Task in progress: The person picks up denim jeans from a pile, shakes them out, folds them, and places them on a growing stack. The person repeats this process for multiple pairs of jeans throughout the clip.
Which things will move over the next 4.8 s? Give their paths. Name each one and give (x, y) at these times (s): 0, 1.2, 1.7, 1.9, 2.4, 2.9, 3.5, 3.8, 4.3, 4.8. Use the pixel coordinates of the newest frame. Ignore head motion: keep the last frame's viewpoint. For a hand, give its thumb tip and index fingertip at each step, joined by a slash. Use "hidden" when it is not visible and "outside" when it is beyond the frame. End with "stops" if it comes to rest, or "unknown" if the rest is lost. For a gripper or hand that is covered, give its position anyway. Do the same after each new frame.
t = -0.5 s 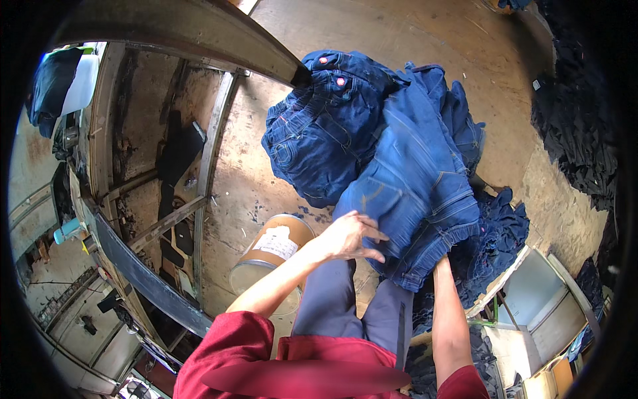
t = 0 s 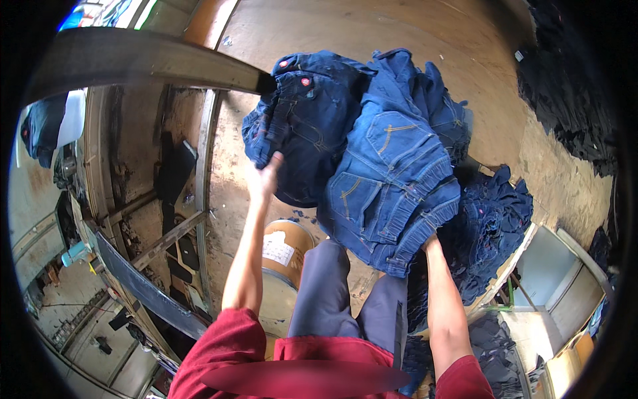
bunch of blue denim jeans: (393, 172) (580, 347) (485, 213) stops
bunch of blue denim jeans: hidden hidden (319, 155) (319, 155) (395, 154) (434, 190) (423, 165) (408, 167) (409, 176) (399, 168)
left hand: (286, 159)/(276, 154) (554, 387)/(558, 354) (296, 176)/(284, 177) (233, 133)/(236, 139) (339, 220)/(339, 199) (293, 143)/(276, 142) (261, 141)/(258, 145) (357, 210)/(355, 188) (272, 139)/(254, 141) (305, 151)/(286, 146)

